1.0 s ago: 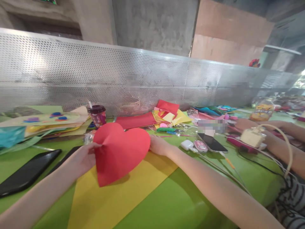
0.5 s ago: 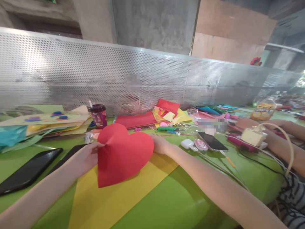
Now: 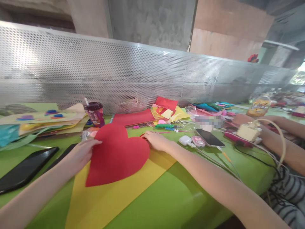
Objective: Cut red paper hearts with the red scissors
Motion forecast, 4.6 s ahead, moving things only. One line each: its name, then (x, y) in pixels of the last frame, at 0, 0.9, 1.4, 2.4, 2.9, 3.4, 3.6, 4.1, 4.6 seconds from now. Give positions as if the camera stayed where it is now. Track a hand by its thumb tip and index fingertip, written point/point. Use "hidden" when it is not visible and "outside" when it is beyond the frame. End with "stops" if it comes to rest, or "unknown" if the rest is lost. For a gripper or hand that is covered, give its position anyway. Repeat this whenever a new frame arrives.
red paper heart: (117, 156) (117, 165) (117, 165) (117, 165) (124, 168) (126, 168) (125, 169) (128, 175) (137, 162)
red scissors: (142, 136) (142, 139) (145, 133) (146, 133) (148, 132) (150, 129) (150, 130) (147, 133) (146, 137)
left hand: (103, 143)/(103, 140) (108, 140)/(108, 129) (185, 186)/(187, 161) (183, 192)/(189, 174) (132, 165)/(138, 145) (134, 152)/(131, 137) (136, 150)/(135, 138) (139, 151)/(140, 140) (140, 151)/(145, 147)
right hand: (145, 142)/(141, 140) (143, 143)/(142, 139) (145, 135)/(146, 133) (145, 136)/(146, 133) (146, 134)/(147, 132) (148, 130)/(149, 129) (147, 132)/(148, 130) (146, 135)/(146, 132) (146, 139)/(150, 134)

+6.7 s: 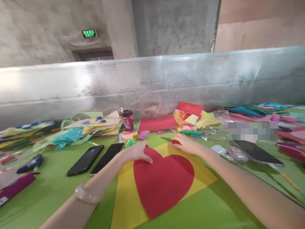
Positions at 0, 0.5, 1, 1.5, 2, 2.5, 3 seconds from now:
red paper heart: (161, 179) (150, 154) (146, 146) (145, 147) (145, 149) stops
red scissors: (175, 142) (178, 141) (180, 135) (179, 138) stops
left hand: (152, 162)/(149, 149) (141, 140)/(142, 139) (134, 134)/(135, 132) stops
right hand: (172, 147)/(171, 141) (177, 141)/(181, 144) (173, 133)/(178, 136) (172, 138)/(177, 140) (171, 139)/(178, 141) (172, 139)/(177, 142) (174, 141)/(178, 143)

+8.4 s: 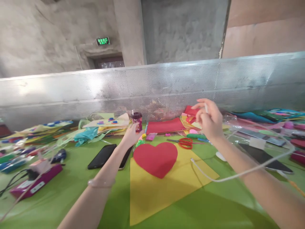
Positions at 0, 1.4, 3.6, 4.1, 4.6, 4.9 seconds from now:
red scissors: (184, 143) (184, 143) (182, 142) (181, 142) (185, 136) (187, 135)
white charger with cable: (205, 111) (120, 158) hidden hidden hidden hidden
left hand: (147, 130)/(142, 124) (121, 150)/(129, 152) unknown
right hand: (201, 113)/(197, 102) (193, 178)/(204, 185) (188, 140)/(186, 142) (185, 143)/(184, 142) (191, 140)/(186, 136) (189, 135)/(186, 132)

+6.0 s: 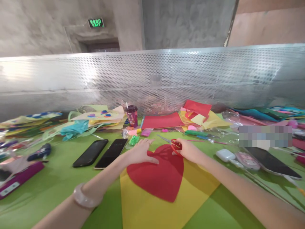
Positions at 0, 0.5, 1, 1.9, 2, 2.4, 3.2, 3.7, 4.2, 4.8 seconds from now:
red paper heart: (158, 173) (154, 163) (154, 150) stops
red scissors: (175, 144) (182, 137) (185, 144) stops
left hand: (159, 163)/(156, 141) (148, 148)/(148, 144) (142, 140)/(144, 136) stops
right hand: (173, 151)/(173, 147) (175, 139)/(179, 140) (178, 142)/(182, 145) (178, 145)/(183, 147) stops

